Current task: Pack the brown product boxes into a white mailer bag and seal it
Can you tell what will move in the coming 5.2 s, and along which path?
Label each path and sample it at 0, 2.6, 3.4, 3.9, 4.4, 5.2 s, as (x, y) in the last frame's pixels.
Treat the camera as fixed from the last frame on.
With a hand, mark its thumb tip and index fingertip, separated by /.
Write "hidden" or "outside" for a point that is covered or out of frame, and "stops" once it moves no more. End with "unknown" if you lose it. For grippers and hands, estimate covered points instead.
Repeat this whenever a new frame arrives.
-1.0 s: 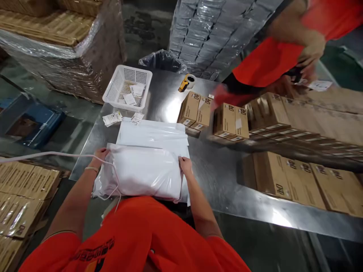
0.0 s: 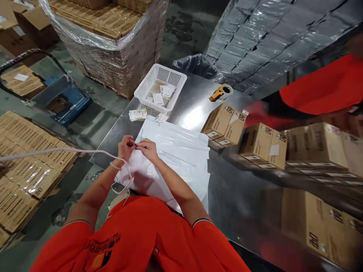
filled white mailer bag: (145, 174) (154, 177) (157, 179) stops
left hand: (135, 146)/(132, 140) (133, 137)/(129, 135) (181, 148)/(174, 148) (170, 71)/(166, 72) (171, 85)/(170, 84) (175, 150)/(181, 143)
right hand: (133, 145)/(136, 146) (199, 174)/(202, 175) (208, 141)/(202, 144) (198, 158)/(198, 159) (199, 155)/(199, 156) (212, 102)/(215, 96)

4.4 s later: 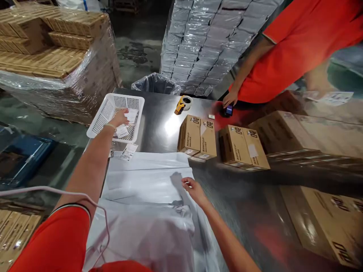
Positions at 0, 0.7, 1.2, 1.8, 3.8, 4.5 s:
filled white mailer bag: (145, 238) (145, 238) (145, 238) (145, 238) (161, 215) (160, 215)
yellow tape dispenser: (183, 104) (183, 104) (183, 103) (163, 131) (232, 219) (232, 219)
left hand: (129, 112)/(127, 112) (156, 179)/(161, 168) (158, 184)/(161, 170) (156, 174)/(159, 166) (146, 221)/(136, 235) (154, 233)/(153, 222)
right hand: (180, 183)/(181, 183) (177, 117)/(177, 110) (175, 111)/(176, 109) (158, 136)/(160, 133) (155, 236)/(178, 212) (168, 214)/(168, 200)

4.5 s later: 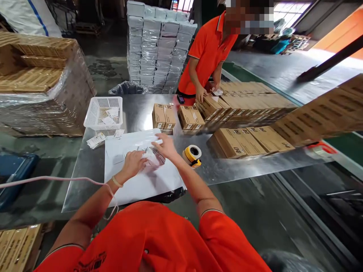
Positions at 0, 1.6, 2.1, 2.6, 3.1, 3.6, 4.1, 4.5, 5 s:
filled white mailer bag: (149, 151) (163, 156) (127, 154) (83, 175) (83, 180) (84, 179) (74, 183) (70, 187) (77, 183)
left hand: (147, 160)/(146, 157) (132, 151)/(134, 154) (104, 160)/(106, 166) (66, 190)/(68, 191) (84, 169)/(84, 169) (75, 171)/(79, 165) (41, 189)/(45, 181) (36, 195)/(43, 183) (45, 201)/(49, 180)
right hand: (151, 143)/(151, 140) (190, 150)/(193, 158) (144, 151)/(149, 160) (72, 169)/(82, 168) (81, 170)/(81, 167) (99, 153)/(97, 153) (105, 173)/(106, 169) (137, 147)/(138, 140) (141, 136)/(146, 134)

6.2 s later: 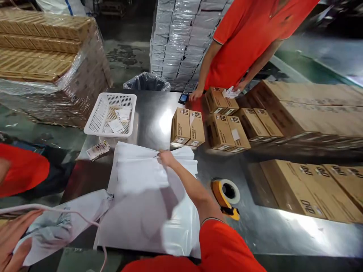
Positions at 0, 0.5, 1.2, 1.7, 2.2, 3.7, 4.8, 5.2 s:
filled white mailer bag: (60, 226) (58, 223) (57, 228) (63, 221) (68, 215) (24, 250) outside outside
yellow tape dispenser: (226, 197) (226, 197) (226, 197) (226, 197) (217, 189) (131, 212) outside outside
stack of flat white mailer bags: (152, 198) (165, 173) (164, 180) stops
right hand: (160, 158)/(159, 158) (166, 142)/(164, 143) (123, 147)/(120, 143) (177, 164)/(182, 156) (207, 189)/(206, 185) (137, 210)/(150, 203) outside/(53, 240) outside/(59, 244)

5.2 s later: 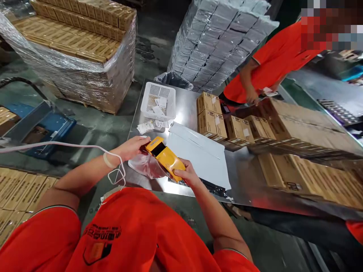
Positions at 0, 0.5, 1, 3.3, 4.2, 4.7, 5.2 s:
filled white mailer bag: (147, 164) (147, 164) (147, 164) (132, 150) (153, 154) (152, 153) (144, 150)
yellow tape dispenser: (166, 159) (163, 157) (160, 155) (156, 173) hidden hidden (184, 165)
right hand: (172, 172)/(169, 168) (168, 166)/(169, 166) (165, 159)/(166, 160) (159, 180)/(159, 181) unknown

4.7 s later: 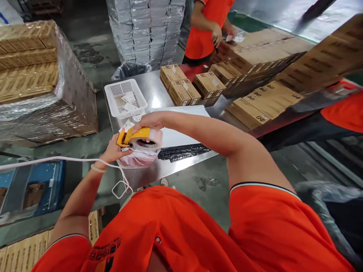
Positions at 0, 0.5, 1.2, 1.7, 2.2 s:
filled white mailer bag: (139, 150) (132, 152) (119, 156) (142, 162) (143, 160)
yellow tape dispenser: hidden (163, 147) (151, 155) (135, 160) (185, 163)
left hand: (132, 150)/(129, 135) (123, 148)/(126, 138) (124, 167)/(123, 144) (124, 170)/(117, 144) (125, 169)/(127, 151)

